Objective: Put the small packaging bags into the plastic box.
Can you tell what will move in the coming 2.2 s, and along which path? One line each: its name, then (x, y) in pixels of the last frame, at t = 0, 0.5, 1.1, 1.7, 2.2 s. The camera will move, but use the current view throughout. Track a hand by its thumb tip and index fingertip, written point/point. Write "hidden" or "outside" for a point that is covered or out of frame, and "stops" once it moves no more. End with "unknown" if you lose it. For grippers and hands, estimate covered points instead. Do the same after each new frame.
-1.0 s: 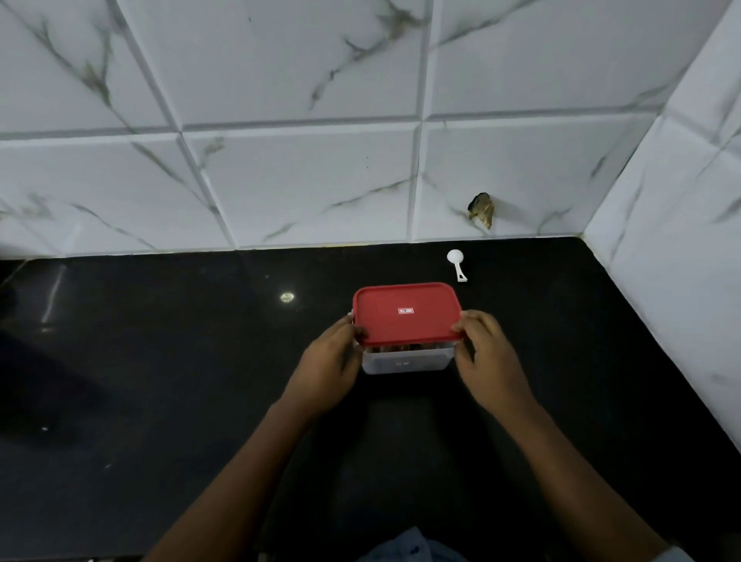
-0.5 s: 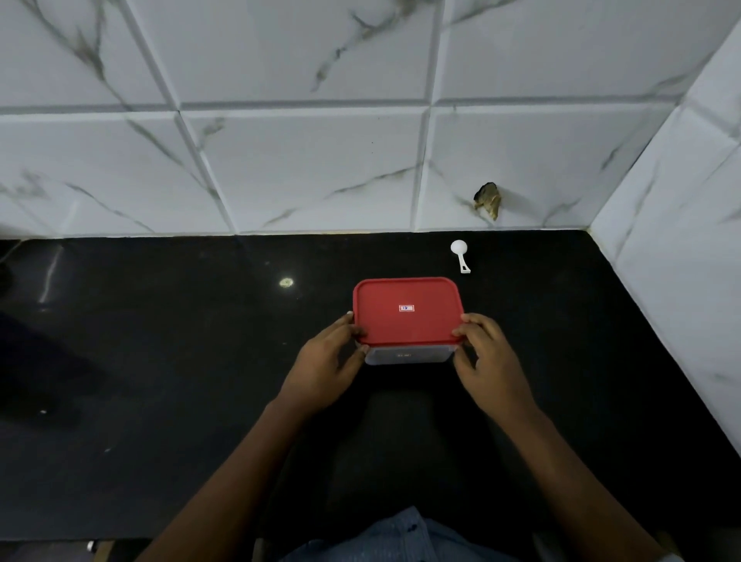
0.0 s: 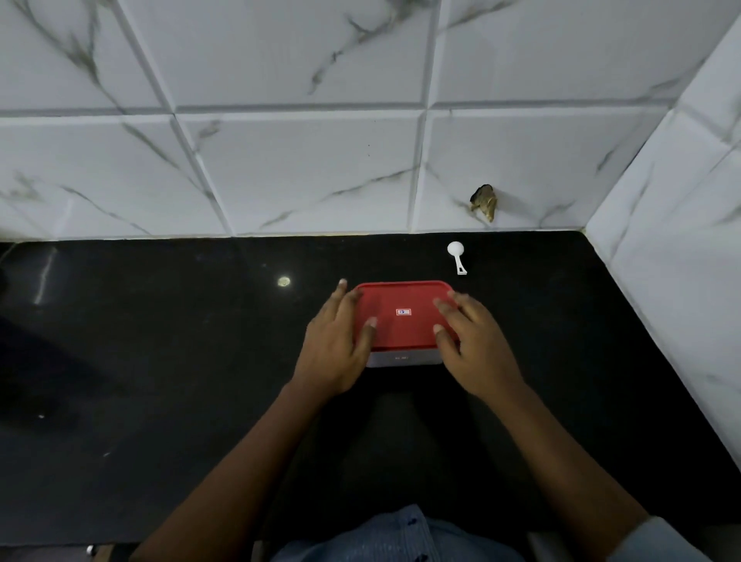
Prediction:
red plastic lid: (404, 314) (403, 314) (405, 313) (404, 244) (399, 232)
clear plastic box: (404, 350) (404, 350) (404, 350) (403, 272) (398, 256)
left hand: (374, 318)/(361, 292) (409, 306)/(385, 273) (380, 292)/(360, 270) (358, 247)/(370, 245) (360, 233)/(371, 236)
right hand: (439, 326)/(438, 301) (407, 308)/(405, 273) (433, 285)/(446, 264) (452, 255)/(432, 255) (439, 238)/(430, 243)

